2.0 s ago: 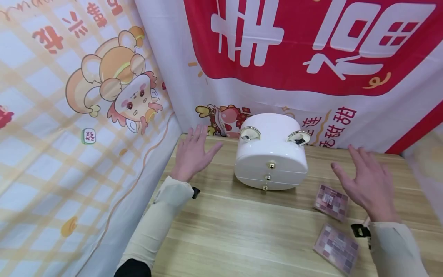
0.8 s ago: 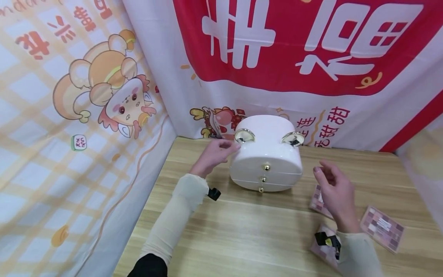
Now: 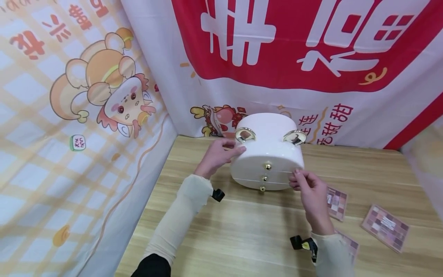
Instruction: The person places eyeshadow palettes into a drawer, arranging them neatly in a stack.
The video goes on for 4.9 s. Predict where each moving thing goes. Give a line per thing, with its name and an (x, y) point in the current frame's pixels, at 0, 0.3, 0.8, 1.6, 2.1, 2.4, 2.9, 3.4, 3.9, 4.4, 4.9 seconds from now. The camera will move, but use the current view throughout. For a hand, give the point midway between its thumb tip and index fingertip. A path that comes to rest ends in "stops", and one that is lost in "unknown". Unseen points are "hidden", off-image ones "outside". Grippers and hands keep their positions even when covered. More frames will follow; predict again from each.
white top drawer with gold knob: (268, 165) (268, 165) (268, 165) (268, 165) (268, 168) (267, 170) (267, 173) (267, 176) stops
right hand: (291, 171) (280, 170) (268, 169) (264, 168) (264, 174) (262, 179) (262, 187) (262, 195) (263, 198) (264, 199) (266, 207)

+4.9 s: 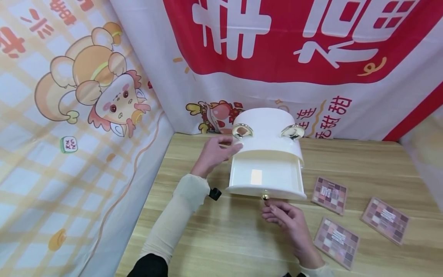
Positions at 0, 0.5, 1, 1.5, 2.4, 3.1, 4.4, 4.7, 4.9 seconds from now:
pink eyeshadow palette: (336, 242) (336, 242) (336, 242) (336, 242) (333, 241) (332, 241) (337, 211) (337, 206) (336, 202)
right hand: (265, 205) (280, 210) (300, 217) (314, 227) (336, 243) (339, 244) (345, 216) (345, 210) (346, 205)

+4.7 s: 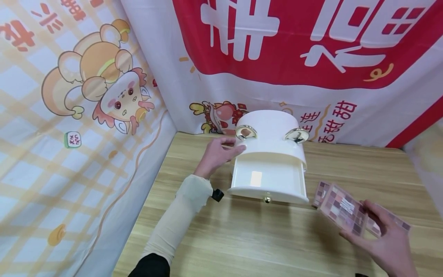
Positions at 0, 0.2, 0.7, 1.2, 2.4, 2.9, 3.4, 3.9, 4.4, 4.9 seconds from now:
pink eyeshadow palette: (343, 211) (344, 206) (335, 196) (319, 189) (279, 173) (270, 171) stops
right hand: (348, 215) (349, 210) (340, 199) (320, 188) (284, 174) (275, 169) (271, 168) (277, 167) (290, 172) (314, 176)

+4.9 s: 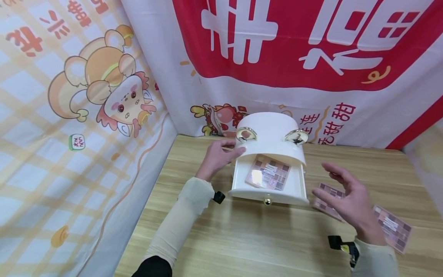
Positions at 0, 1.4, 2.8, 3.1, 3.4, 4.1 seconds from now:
right hand: (314, 177) (331, 194) (330, 206) (331, 204) (333, 203) (339, 193)

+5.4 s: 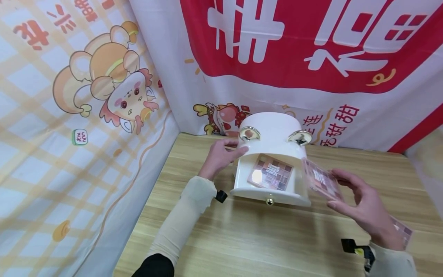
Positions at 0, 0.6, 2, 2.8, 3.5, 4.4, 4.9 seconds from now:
pink eyeshadow palette: (323, 182) (303, 180) (273, 172) stops
right hand: (325, 184) (306, 181) (278, 170) (306, 172) (331, 181) (357, 199) (369, 211)

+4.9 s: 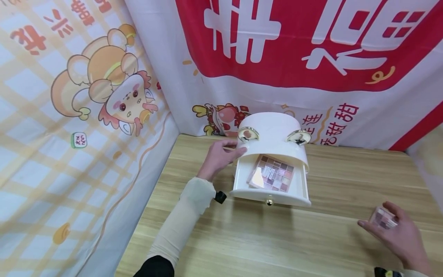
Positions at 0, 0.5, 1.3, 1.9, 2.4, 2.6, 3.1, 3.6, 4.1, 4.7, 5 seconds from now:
pink eyeshadow palette: (385, 222) (385, 222) (389, 229) (388, 228) (387, 217) (384, 212) (378, 202) (362, 194) (333, 188) (297, 185) (289, 185)
right hand: (370, 210) (379, 219) (390, 234) (391, 231) (395, 220) (395, 215) (386, 205) (369, 195) (346, 190) (315, 184) (305, 182)

